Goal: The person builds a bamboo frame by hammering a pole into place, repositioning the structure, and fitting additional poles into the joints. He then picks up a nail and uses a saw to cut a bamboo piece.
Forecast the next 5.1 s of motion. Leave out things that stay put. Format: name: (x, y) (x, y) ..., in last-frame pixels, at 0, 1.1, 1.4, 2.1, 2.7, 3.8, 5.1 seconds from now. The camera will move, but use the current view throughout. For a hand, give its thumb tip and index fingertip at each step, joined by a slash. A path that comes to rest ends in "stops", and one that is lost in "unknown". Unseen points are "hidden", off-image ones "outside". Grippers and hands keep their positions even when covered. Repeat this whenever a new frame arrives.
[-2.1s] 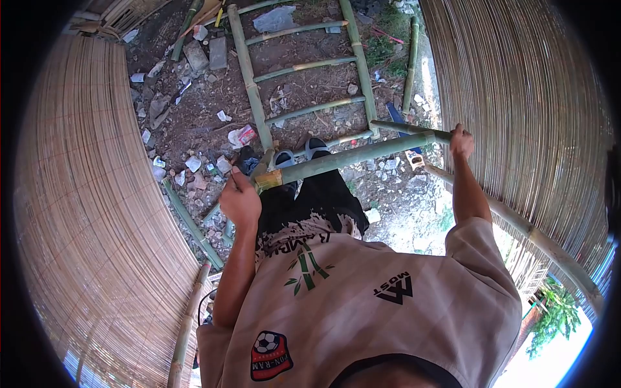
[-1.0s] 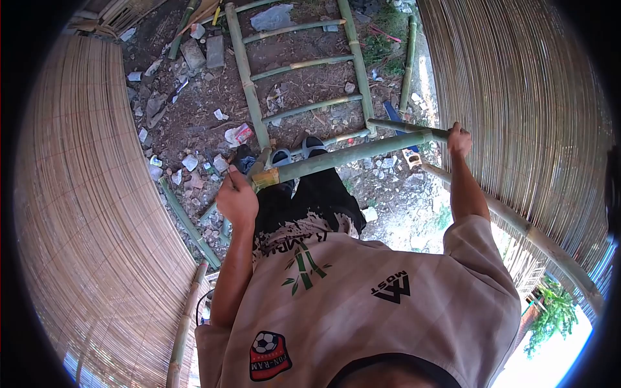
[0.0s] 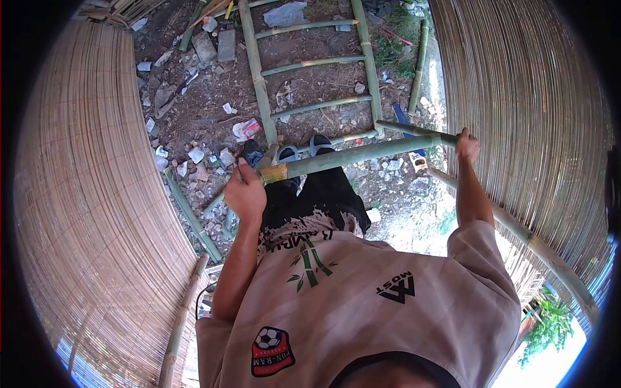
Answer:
green bamboo frame: (355, 154) (355, 154) (354, 154) (355, 155) (354, 155) (360, 154) (318, 158)
right hand: (466, 129)/(462, 136) (466, 129)/(463, 136) (466, 129)/(463, 136) (465, 129)/(462, 136) (467, 128)/(464, 136) (464, 123)/(464, 132) (401, 73)/(411, 85)

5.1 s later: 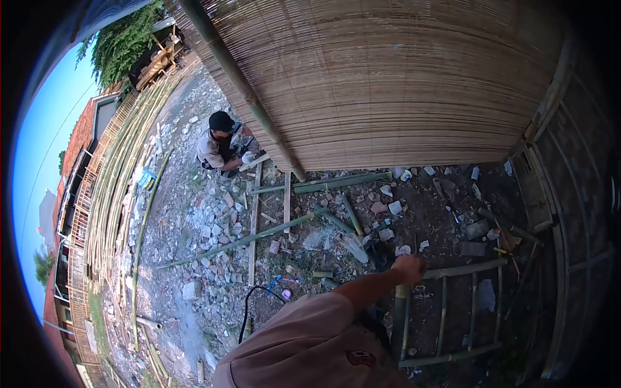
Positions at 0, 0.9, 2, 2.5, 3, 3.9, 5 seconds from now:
green bamboo frame: (400, 320) (399, 349) (406, 343) (402, 341) (407, 349) (398, 360) (399, 362)
left hand: (422, 271)/(418, 270) (427, 268)/(419, 268) (426, 267)/(414, 272) (424, 267)/(413, 271) (430, 268)/(418, 271) (434, 262)/(423, 262) (432, 272)/(419, 269)
right hand: (442, 378)/(429, 386) outside outside outside outside outside outside

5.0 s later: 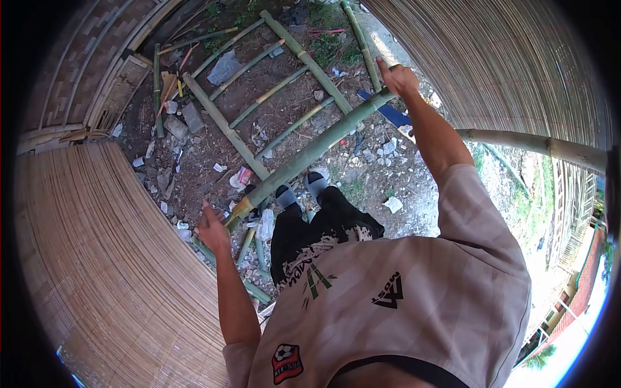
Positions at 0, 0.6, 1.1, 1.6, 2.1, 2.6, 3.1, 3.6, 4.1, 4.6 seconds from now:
right hand: (378, 59)/(393, 75) (379, 59)/(392, 76) (378, 58)/(391, 74) (381, 59)/(389, 76) (391, 133)/(401, 125) (389, 253)/(365, 211) (380, 253)/(344, 219) (378, 255)/(345, 217) (371, 180)/(386, 160) (367, 224)/(381, 214)

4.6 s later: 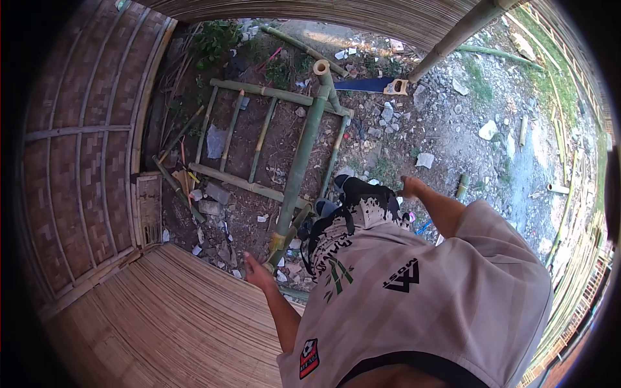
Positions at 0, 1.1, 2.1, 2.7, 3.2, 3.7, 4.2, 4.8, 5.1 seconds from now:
left hand: (244, 254)/(253, 254) (251, 254)/(261, 254) (252, 255)/(262, 257) (255, 259)/(265, 263) (260, 260)/(267, 264) (259, 264)/(263, 266) (259, 267)/(259, 269) stops
right hand: (393, 195)/(403, 178) (318, 173)/(298, 155) (320, 175)/(298, 155) (317, 176)/(300, 151) (321, 176)/(301, 150) (319, 176)/(300, 149) (323, 176)/(304, 150) stops

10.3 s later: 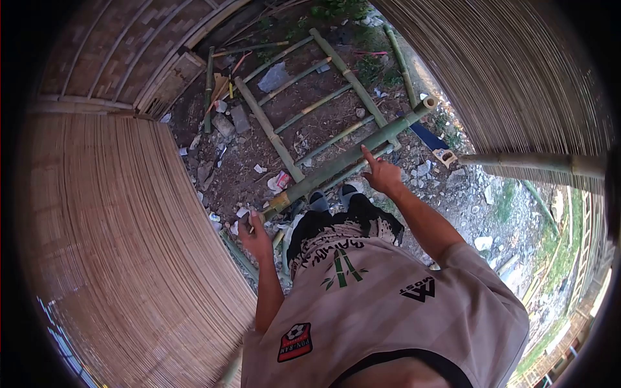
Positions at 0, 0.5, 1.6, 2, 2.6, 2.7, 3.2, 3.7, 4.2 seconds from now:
green bamboo frame: (347, 158) (334, 154) stops
left hand: (253, 214)/(251, 215) (266, 270)/(270, 272) (256, 312)/(268, 312) (223, 294)/(232, 297) (190, 247)/(198, 257) (180, 230)/(188, 239) (162, 151)/(164, 150) (178, 131)/(179, 132) (205, 96)/(203, 101)
right hand: (364, 174)/(365, 145) (349, 162)/(349, 133) (332, 254)/(347, 247) (305, 244)/(318, 251) (270, 232)/(279, 233) (257, 223)/(265, 223) (217, 205)/(225, 212) (204, 216)/(210, 216) (259, 243)/(258, 236)

